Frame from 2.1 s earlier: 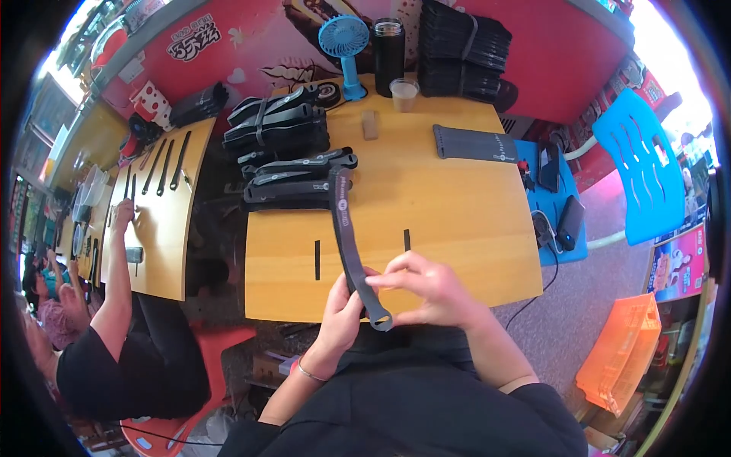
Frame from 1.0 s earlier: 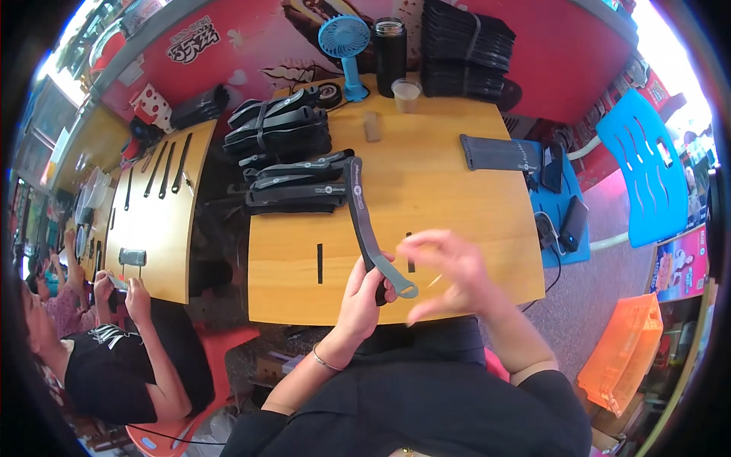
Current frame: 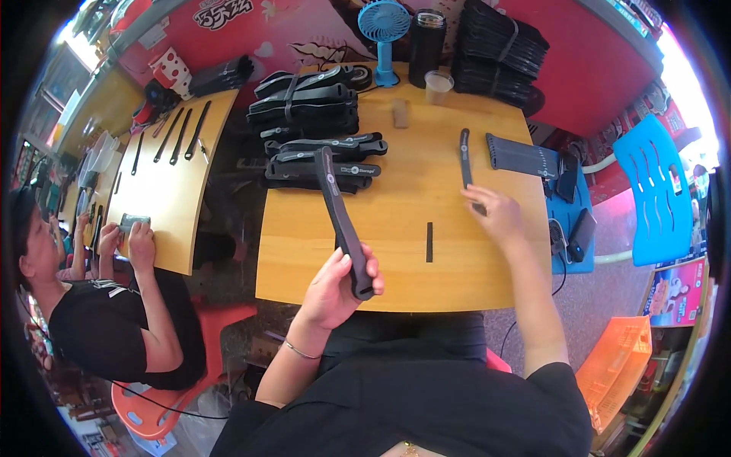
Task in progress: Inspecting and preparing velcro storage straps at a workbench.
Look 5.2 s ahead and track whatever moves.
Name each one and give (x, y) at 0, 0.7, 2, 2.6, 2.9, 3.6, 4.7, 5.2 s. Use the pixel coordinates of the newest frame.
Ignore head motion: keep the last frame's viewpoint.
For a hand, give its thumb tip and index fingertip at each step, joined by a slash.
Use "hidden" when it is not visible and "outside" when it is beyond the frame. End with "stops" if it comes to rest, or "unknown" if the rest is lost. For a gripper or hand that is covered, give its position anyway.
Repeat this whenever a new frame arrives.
bunch of gray velcro straps: (342, 223) (350, 229) (317, 291) (324, 305) (330, 314) (314, 239) (313, 242) (311, 256)
left hand: (348, 252)/(369, 248) (378, 250)/(380, 227) (396, 264)/(367, 248) (397, 267)/(369, 255) (404, 270)/(380, 252) (378, 272)/(375, 243) (393, 271)/(382, 239) (400, 276)/(386, 246)
right hand: (471, 203)/(472, 188) (444, 259)/(427, 235) (419, 273)/(406, 245) (407, 269)/(396, 245) (404, 273)/(397, 248) (414, 264)/(398, 255) (413, 277)/(403, 256) (420, 281)/(408, 258)

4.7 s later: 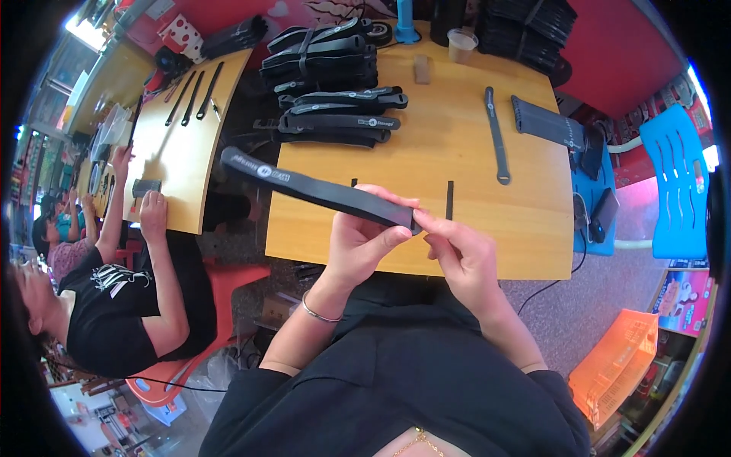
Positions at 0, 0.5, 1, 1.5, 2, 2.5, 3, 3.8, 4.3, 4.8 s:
bunch of gray velcro straps: (323, 194) (320, 210) (341, 194) (366, 183) (374, 159) (414, 158) (448, 170) (479, 219) (452, 194) (373, 211)
gray velcro strap: hidden hidden hidden hidden hidden hidden hidden (483, 256) (479, 273) (606, 160)
left hand: (410, 228)/(398, 193) (417, 235)/(403, 201) (413, 236)/(403, 200) (413, 215)/(395, 177) (423, 224)/(410, 185) (411, 226)/(424, 197) (434, 238)/(438, 198) (440, 256)/(449, 246) (454, 235)/(463, 221) (372, 246)/(375, 250)
right hand: (431, 237)/(421, 212) (438, 242)/(426, 215) (438, 242)/(427, 224) (434, 230)/(430, 215) (431, 222)/(429, 212) (435, 247)/(436, 220) (433, 246)/(432, 242) (496, 235)/(497, 234) (466, 248)/(462, 233) (621, 167)/(614, 156)

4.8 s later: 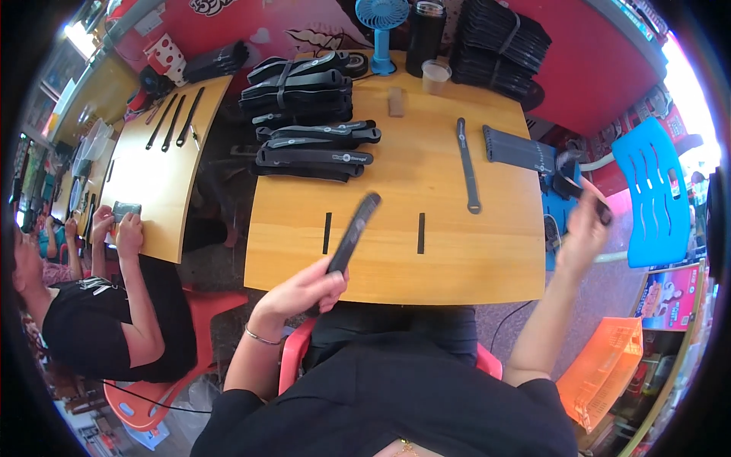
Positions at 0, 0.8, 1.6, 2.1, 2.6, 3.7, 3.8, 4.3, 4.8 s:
bunch of gray velcro straps: (347, 246) (340, 231) (349, 222) (357, 217) (322, 225) (315, 296) (323, 303) (300, 281) (293, 242)
gray velcro strap: (574, 186) (443, 164) (443, 164) (450, 161) stops
left hand: (347, 279)/(350, 282) (336, 239)/(356, 240) (355, 237)/(375, 210) (384, 256)/(384, 211) (376, 241)/(369, 216) (393, 253)/(368, 239) (393, 256)/(371, 242) (384, 257)/(363, 238) (389, 255)/(364, 219)
right hand: (590, 190)/(583, 180) (475, 175)/(469, 163) (465, 181)/(466, 167) (459, 191)/(461, 178) (420, 261)/(410, 227) (408, 257)/(399, 231) (405, 258)/(396, 232) (400, 260)/(388, 238) (394, 254)/(388, 236)

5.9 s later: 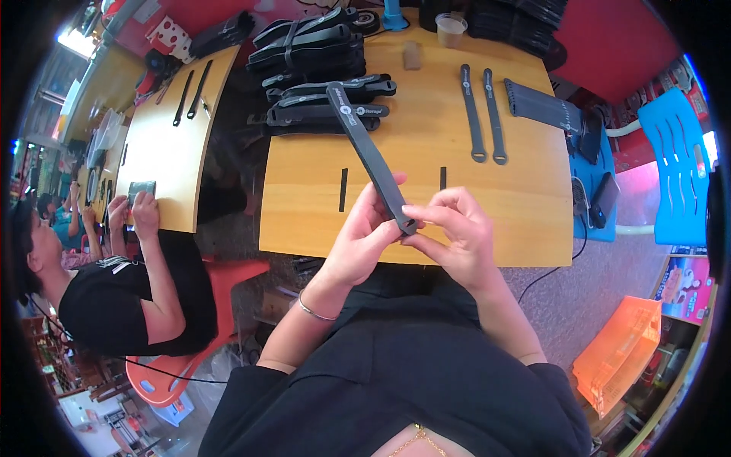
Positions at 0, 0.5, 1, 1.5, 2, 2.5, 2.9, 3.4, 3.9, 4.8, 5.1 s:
bunch of gray velcro straps: (371, 158) (435, 218) (452, 198) (358, 185) (317, 138) (322, 145) (318, 159) (298, 189) (310, 247) (307, 255) (298, 224)
gray velcro strap: hidden (448, 228) (439, 224) (562, 135) (444, 97) (446, 104) (452, 107) stops
left hand: (401, 215)/(401, 174) (401, 263)/(427, 238) (424, 235)/(427, 231) (324, 225)/(346, 227) (307, 186)/(341, 168) (318, 183)/(344, 161) (355, 188)/(361, 153) (388, 199)/(366, 167) (398, 207)/(369, 186) (399, 208)/(373, 188) (390, 206)/(370, 182)
right hand: (411, 233)/(415, 202) (470, 200)/(468, 196) (445, 229)/(444, 210) (601, 124)/(602, 116) (463, 120)/(456, 111) (456, 134)/(452, 119) (453, 150)/(447, 118) (411, 219)/(404, 174) (417, 218)/(408, 182) (406, 211)/(400, 183) (414, 209)/(403, 188)

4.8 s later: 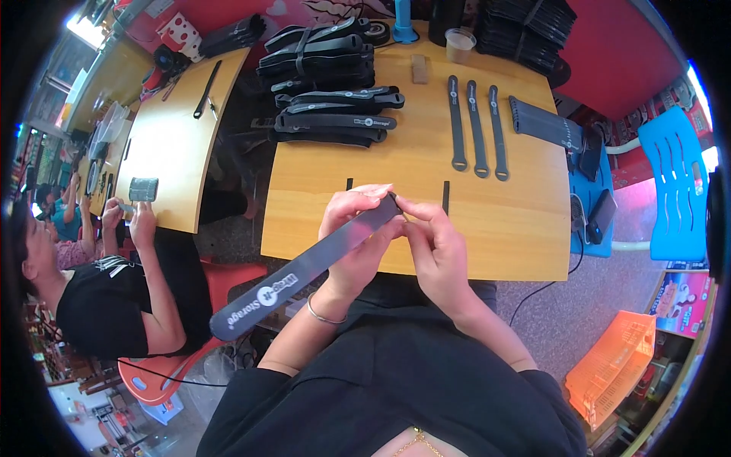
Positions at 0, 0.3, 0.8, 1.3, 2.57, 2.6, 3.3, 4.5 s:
bunch of gray velcro straps: (312, 263) (304, 231) (306, 204) (330, 169) (400, 165) (403, 165) (427, 194) (326, 244)
left hand: (403, 220)/(380, 200) (395, 218)/(376, 194) (392, 224)/(379, 198) (404, 218)/(390, 177) (407, 234)/(420, 215) (408, 242)/(425, 223) (413, 233)/(425, 197) (297, 277)/(311, 280)
right hand: (410, 224)/(405, 196) (417, 221)/(407, 201) (411, 228)/(406, 212) (412, 224)/(409, 205) (417, 251)/(414, 239) (421, 246)/(417, 239) (413, 254)/(418, 255) (637, 162)/(633, 167)

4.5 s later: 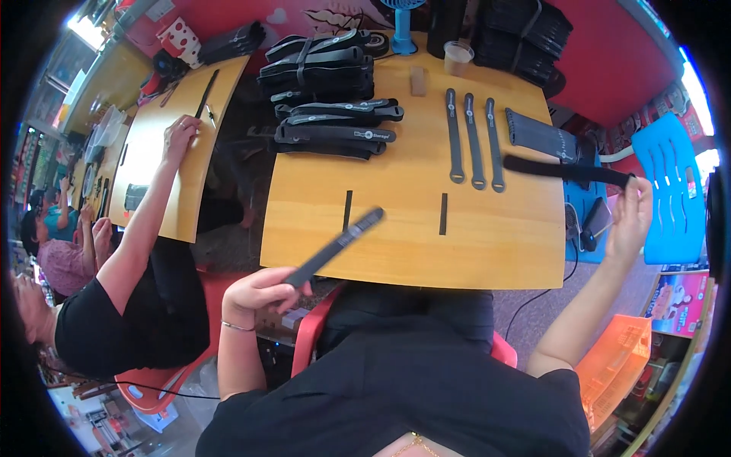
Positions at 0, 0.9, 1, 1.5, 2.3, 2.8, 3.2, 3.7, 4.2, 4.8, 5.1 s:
bunch of gray velcro straps: (326, 255) (300, 201) (303, 200) (313, 194) (318, 214) (310, 234) (315, 263) (319, 262) (321, 277) (333, 294) (323, 278)
gray velcro strap: (569, 171) (425, 137) (426, 133) (427, 122) stops
left hand: (297, 288)/(311, 291) (282, 233)/(314, 240) (282, 232)/(315, 239) (310, 230)/(341, 220) (392, 232)/(383, 208) (403, 239)/(383, 217) (409, 240)/(386, 220) (407, 236)/(391, 213) (405, 239)/(383, 219) stops
right hand: (631, 171)/(626, 176) (424, 178)/(427, 169) (424, 175)/(427, 164) (427, 158)/(428, 145) (420, 255)/(413, 217) (422, 251)/(416, 221) (422, 245)/(414, 216) (417, 237)/(415, 214) (415, 239)/(408, 213) stops

